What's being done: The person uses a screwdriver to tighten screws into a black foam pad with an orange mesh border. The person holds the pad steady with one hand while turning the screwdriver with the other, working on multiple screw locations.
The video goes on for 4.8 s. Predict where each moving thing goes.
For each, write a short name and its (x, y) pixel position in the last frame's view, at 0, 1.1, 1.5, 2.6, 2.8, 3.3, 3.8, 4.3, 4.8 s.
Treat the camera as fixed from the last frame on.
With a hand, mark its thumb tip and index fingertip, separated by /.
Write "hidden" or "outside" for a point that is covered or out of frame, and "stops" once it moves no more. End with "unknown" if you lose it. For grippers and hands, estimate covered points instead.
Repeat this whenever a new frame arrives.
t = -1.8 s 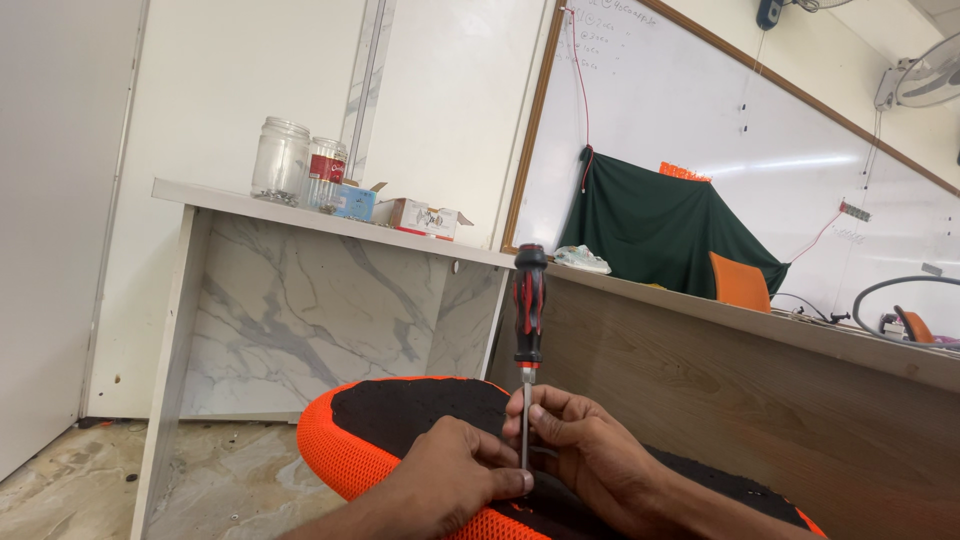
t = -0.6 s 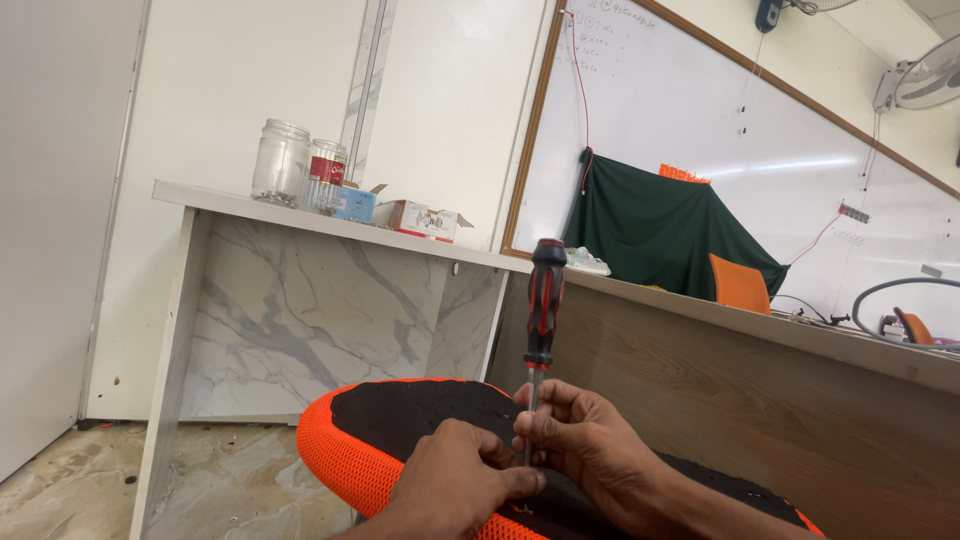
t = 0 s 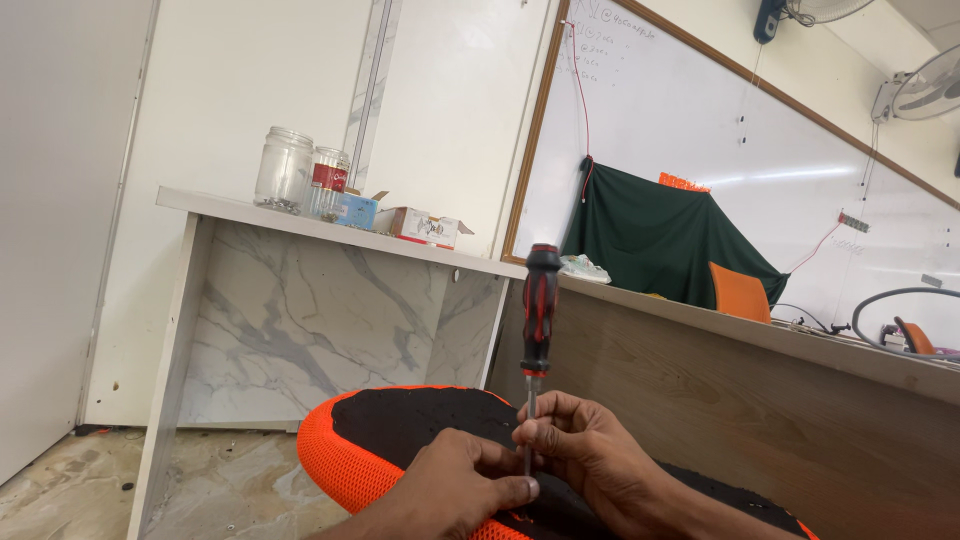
red and black screwdriver: (535, 354) (543, 353) (517, 352) (540, 351) (540, 352) (547, 351) (551, 350) (549, 351) (560, 349)
left hand: (531, 489)/(527, 483) (527, 488)/(525, 481) (539, 479)/(534, 482) (536, 488)/(519, 488) (538, 482)/(533, 476) (541, 486)/(532, 479) (540, 483)/(532, 475) (545, 490)/(534, 488) (557, 527)/(524, 499)
right hand: (524, 423)/(522, 420) (531, 415)/(525, 419) (525, 416)/(513, 424) (526, 409)/(524, 414) (531, 410)/(525, 413) (538, 412)/(536, 409) (539, 406)/(537, 407) (545, 402)/(534, 407) (548, 395)/(532, 400)

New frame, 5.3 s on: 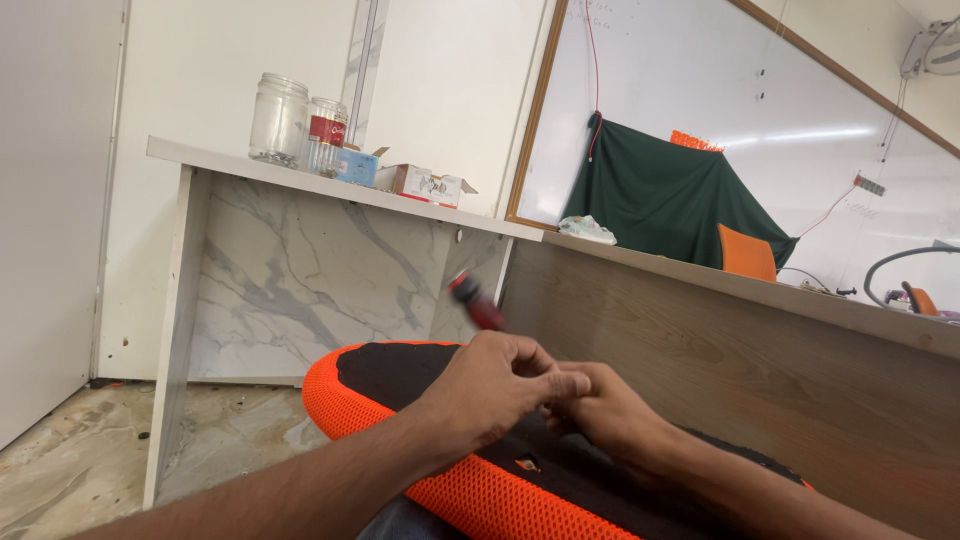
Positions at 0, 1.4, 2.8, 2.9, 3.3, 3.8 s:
red and black screwdriver: (489, 320) (488, 414) stops
left hand: (583, 380)/(557, 395) (523, 335)/(534, 379) (465, 407)/(468, 387) (464, 408)/(468, 390) stops
right hand: (537, 393)/(526, 395) (510, 384)/(501, 403) (531, 451)/(525, 451) (526, 453)/(529, 454) (519, 456)/(524, 452) (522, 454)/(521, 448)

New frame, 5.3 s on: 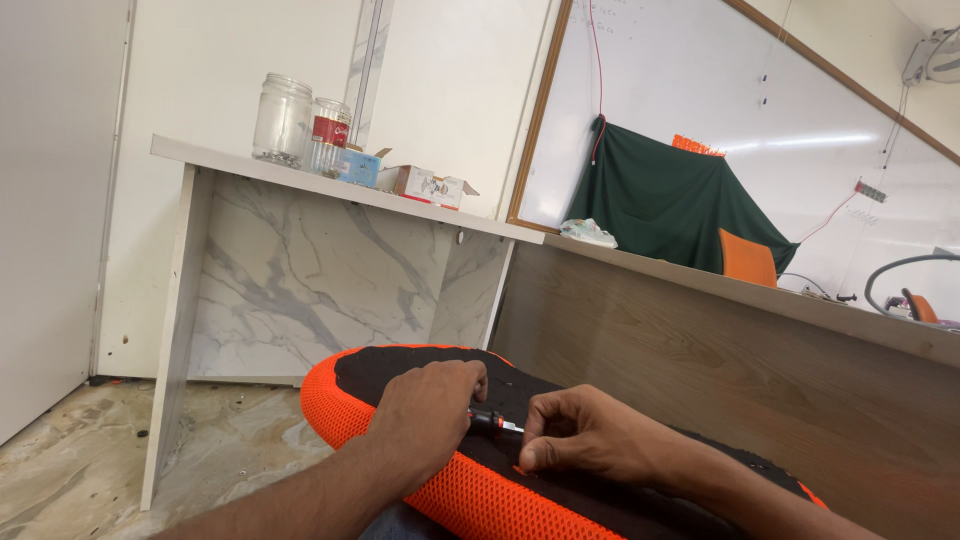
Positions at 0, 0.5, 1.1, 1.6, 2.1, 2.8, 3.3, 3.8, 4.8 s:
red and black screwdriver: (486, 420) (491, 424) (570, 314) (570, 311) (570, 309) (574, 312) (562, 309) stops
left hand: (462, 414)/(469, 397) (470, 389)/(480, 390) (471, 379)/(487, 397) (496, 391)/(502, 406) (550, 475)/(515, 452) (546, 445)/(529, 444) (546, 434)/(542, 429) (552, 430)/(549, 429) (550, 453)/(547, 439)
right hand: (522, 447)/(531, 456) (536, 440)/(533, 442) (554, 361)/(549, 357) (548, 367)/(545, 361) (553, 364)/(549, 360) (547, 370)/(542, 374) stops

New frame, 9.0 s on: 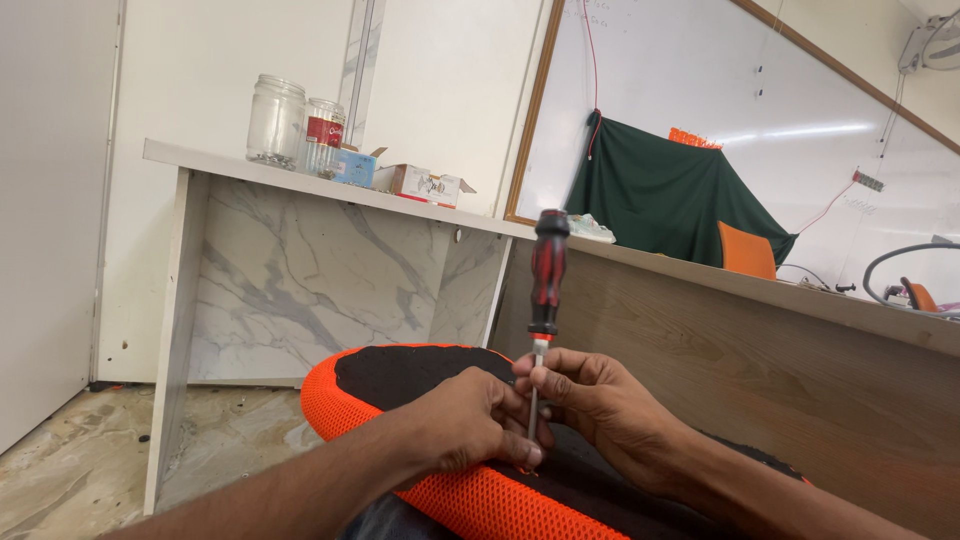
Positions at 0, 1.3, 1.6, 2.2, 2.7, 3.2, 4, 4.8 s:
left hand: (537, 459)/(543, 448) (540, 463)/(542, 460) (544, 459)/(547, 457) (546, 456)/(536, 453) (547, 455)/(541, 455) (553, 461)/(527, 462) (550, 466)/(526, 448) (540, 458)/(541, 447)
right hand: (537, 376)/(528, 384) (558, 347)/(520, 352) (553, 348)/(529, 331) (570, 325)/(530, 333) (571, 319)/(539, 337) (573, 324)/(541, 335) (539, 366)/(526, 360) (538, 371)/(530, 366)

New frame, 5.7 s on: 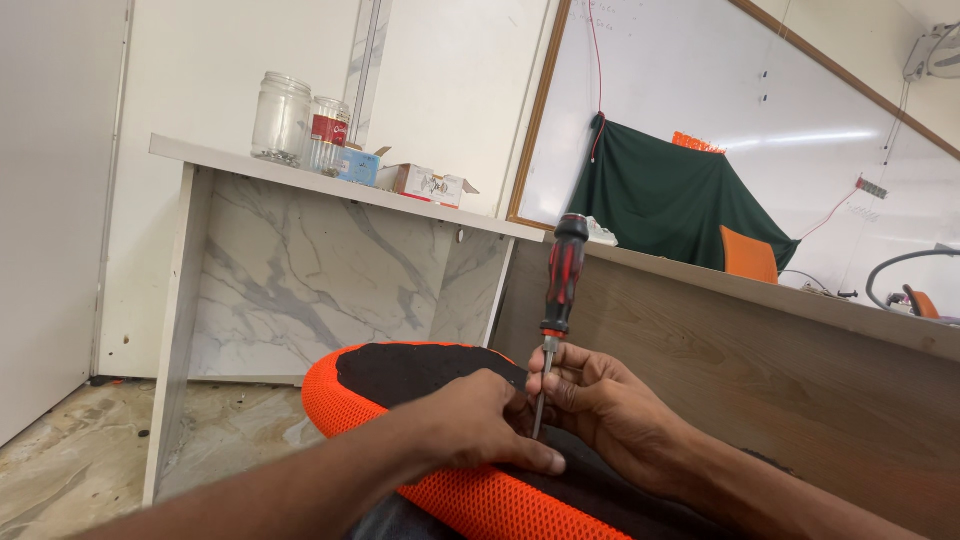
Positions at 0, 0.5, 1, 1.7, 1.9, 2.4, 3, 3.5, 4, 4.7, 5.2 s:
left hand: (550, 469)/(526, 457) (546, 466)/(532, 457) (546, 463)/(518, 457) (545, 458)/(543, 454) (543, 455)/(530, 452) (547, 459)/(530, 454) (550, 459)/(532, 452) (547, 447)/(537, 442) (543, 443)/(545, 430) (545, 446)/(546, 437) (538, 441)/(539, 428)
right hand: (542, 379)/(533, 368) (542, 378)/(536, 368) (542, 378)/(537, 368) (544, 369)/(535, 379) (545, 368)/(536, 371) stops

